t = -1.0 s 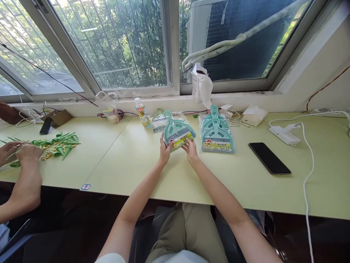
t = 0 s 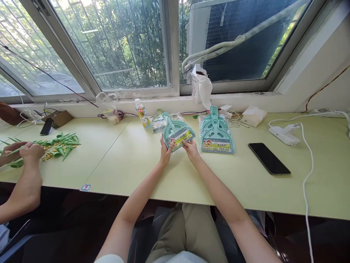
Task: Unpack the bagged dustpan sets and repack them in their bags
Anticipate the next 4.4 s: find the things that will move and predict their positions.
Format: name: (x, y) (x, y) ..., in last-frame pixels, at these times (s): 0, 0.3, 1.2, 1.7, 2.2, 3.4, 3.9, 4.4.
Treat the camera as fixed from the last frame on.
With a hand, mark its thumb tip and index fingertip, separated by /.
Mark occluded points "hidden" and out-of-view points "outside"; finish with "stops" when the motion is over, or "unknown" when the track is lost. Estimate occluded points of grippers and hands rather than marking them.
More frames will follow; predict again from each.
bagged teal dustpan set: (178, 132) (183, 133) (179, 135) (165, 133) (170, 140) (175, 137) (173, 136) (172, 133)
left hand: (174, 142)/(164, 133) (177, 144)/(170, 136) (175, 143)/(175, 140) (162, 141)/(162, 138) (164, 147)/(164, 146) (168, 144)/(166, 141) (166, 141)/(164, 141) (166, 137)/(164, 137)

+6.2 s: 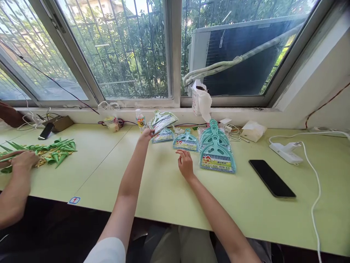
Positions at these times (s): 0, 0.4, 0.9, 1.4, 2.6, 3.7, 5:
light green dustpan: (163, 121) (175, 154) (172, 146) (172, 148) (173, 151) (172, 159) (160, 172)
green brush with grey bristles: (164, 121) (175, 153) (172, 148) (171, 148) (173, 150) (172, 162) (197, 183)
yellow printed label card: hidden (168, 165) (171, 157) (172, 156) (176, 159) (248, 179) (249, 185)
clear plastic bag: (162, 121) (175, 154) (172, 147) (171, 149) (137, 152) (132, 160) (132, 160)
left hand: (154, 123)/(156, 123) (163, 163)/(165, 156) (160, 147)/(164, 147) (164, 152)/(163, 148) (122, 153)/(124, 152) (162, 151)/(166, 151) (158, 158)/(160, 161)
right hand: (182, 157)/(175, 153) (172, 163)/(166, 158) (168, 169)/(169, 169) (178, 155)/(180, 155) (179, 155)/(182, 153) (245, 171)/(252, 172) (190, 171)/(194, 173)

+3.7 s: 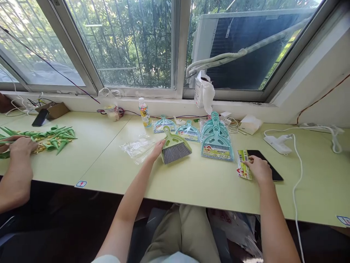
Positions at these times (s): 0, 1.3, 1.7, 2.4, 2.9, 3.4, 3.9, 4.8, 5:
light green dustpan: (175, 148) (163, 160) (164, 162) (164, 162) (165, 163) (165, 158) (180, 162) (181, 161) (178, 155)
green brush with grey bristles: (176, 149) (200, 167) (194, 171) (197, 170) (191, 171) (196, 173) (180, 164) (181, 163) (178, 156)
left hand: (166, 139)/(169, 140) (162, 146)/(163, 149) (163, 150)/(159, 154) (139, 136)/(144, 141) (166, 150)/(163, 152) (160, 148)/(157, 151) (166, 148)/(165, 150) (167, 149)/(172, 146) (169, 143)/(169, 135)
right hand: (242, 159)/(247, 160) (193, 157)/(197, 159) (192, 161)/(196, 162) (237, 148)/(225, 152) (191, 163)/(197, 163) (190, 163)/(193, 162) (177, 154)/(179, 153) (175, 155)/(178, 154) (175, 147)/(178, 146)

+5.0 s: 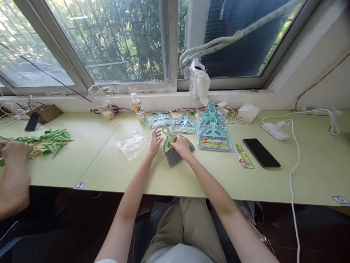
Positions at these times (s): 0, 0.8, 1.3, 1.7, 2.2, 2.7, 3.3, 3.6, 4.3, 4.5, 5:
light green dustpan: (176, 149) (171, 142) (170, 140) (165, 136) (166, 138) (166, 135) (170, 136) (168, 138) (166, 143) (165, 142) (165, 139)
green brush with grey bristles: (175, 150) (172, 144) (170, 141) (164, 136) (166, 137) (166, 133) (170, 135) (168, 137) (166, 141) (164, 142) (165, 137)
yellow printed label card: (243, 156) (245, 157) (203, 148) (168, 140) (169, 141) (169, 139) (172, 139) (171, 140) (169, 144) (168, 143) (169, 140)
clear plastic bag: (132, 144) (132, 144) (132, 144) (132, 144) (132, 144) (132, 144) (132, 144) (136, 142) (135, 146) (139, 145) (146, 142)
left hand: (165, 138)/(165, 130) (168, 142)/(167, 137) (165, 139)/(164, 134) (165, 141)/(161, 134) (167, 143)/(163, 133) (164, 141)/(161, 133) (147, 135)/(147, 132) (138, 146)/(135, 142) (140, 139)/(142, 139) (145, 135)/(146, 135) (152, 134)/(153, 134)
right hand: (171, 142)/(174, 141) (239, 150)/(239, 146) (202, 138)/(201, 127) (171, 136)/(173, 130) (174, 134)/(177, 129) (173, 138)/(174, 136) (174, 141)/(176, 138) (174, 141)/(174, 139) (172, 144)/(172, 141) stops

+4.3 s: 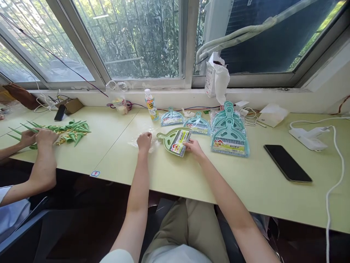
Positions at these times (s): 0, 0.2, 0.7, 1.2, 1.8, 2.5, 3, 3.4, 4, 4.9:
light green dustpan: (176, 141) (175, 141) (177, 137) (178, 133) (186, 129) (188, 126) (173, 128) (175, 133) (179, 135) (187, 125)
green brush with grey bristles: (176, 140) (175, 140) (176, 135) (178, 131) (186, 128) (188, 125) (173, 128) (175, 132) (179, 134) (187, 125)
yellow printed label card: (180, 142) (179, 142) (181, 139) (183, 136) (191, 134) (192, 130) (176, 132) (178, 138) (181, 141) (191, 132)
clear plastic bag: (145, 142) (149, 141) (157, 139) (160, 129) (177, 127) (185, 127) (174, 131) (175, 135) (179, 135) (187, 126)
left hand: (151, 135)/(152, 136) (155, 132)/(157, 132) (163, 131)/(164, 131) (150, 129)/(139, 126) (179, 137)/(182, 135) (184, 139)/(186, 134) (166, 137)/(167, 133) (167, 141)/(168, 140) (169, 140)/(169, 134) (174, 133)/(172, 130)
right hand: (182, 143)/(182, 140) (181, 143)/(181, 140) (182, 140)/(182, 137) (182, 139)/(183, 136) (187, 136)/(188, 134) (190, 135)/(191, 133) (194, 135)/(189, 131) (190, 135)/(190, 136) (190, 137)/(194, 130) (196, 134)/(201, 127)

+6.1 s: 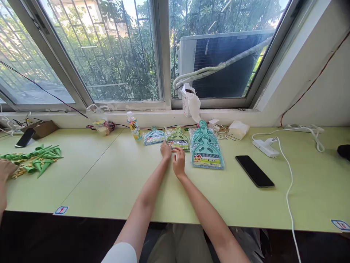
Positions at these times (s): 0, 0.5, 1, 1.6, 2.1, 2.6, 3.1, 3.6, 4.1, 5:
teal dustpan with brush: (154, 136) (154, 136) (153, 131) (163, 150) (155, 154) (152, 153) (156, 156) (155, 160) (154, 162) (152, 172)
yellow printed label card: (154, 140) (154, 140) (154, 135) (166, 157) (161, 159) (159, 157) (163, 160) (164, 159) (163, 161) (242, 177)
clear plastic bag: (154, 137) (154, 137) (153, 132) (163, 150) (157, 153) (154, 152) (159, 156) (123, 159) (125, 163) (126, 165)
left hand: (170, 145)/(166, 140) (150, 138)/(143, 137) (149, 129)/(149, 129) (156, 159)/(160, 154) (149, 154)/(154, 152) (147, 155)/(150, 153) (146, 150)/(152, 152) (117, 156)/(122, 156) (127, 150)/(130, 151) (154, 154)/(156, 155)
right hand: (176, 156)/(171, 151) (174, 157)/(167, 155) (172, 158)/(165, 159) (168, 159)/(162, 157) (163, 167)/(158, 166) (167, 156)/(165, 159) (166, 157)/(170, 154) (168, 157)/(170, 152) (167, 158)/(169, 153) (247, 173)/(246, 171)

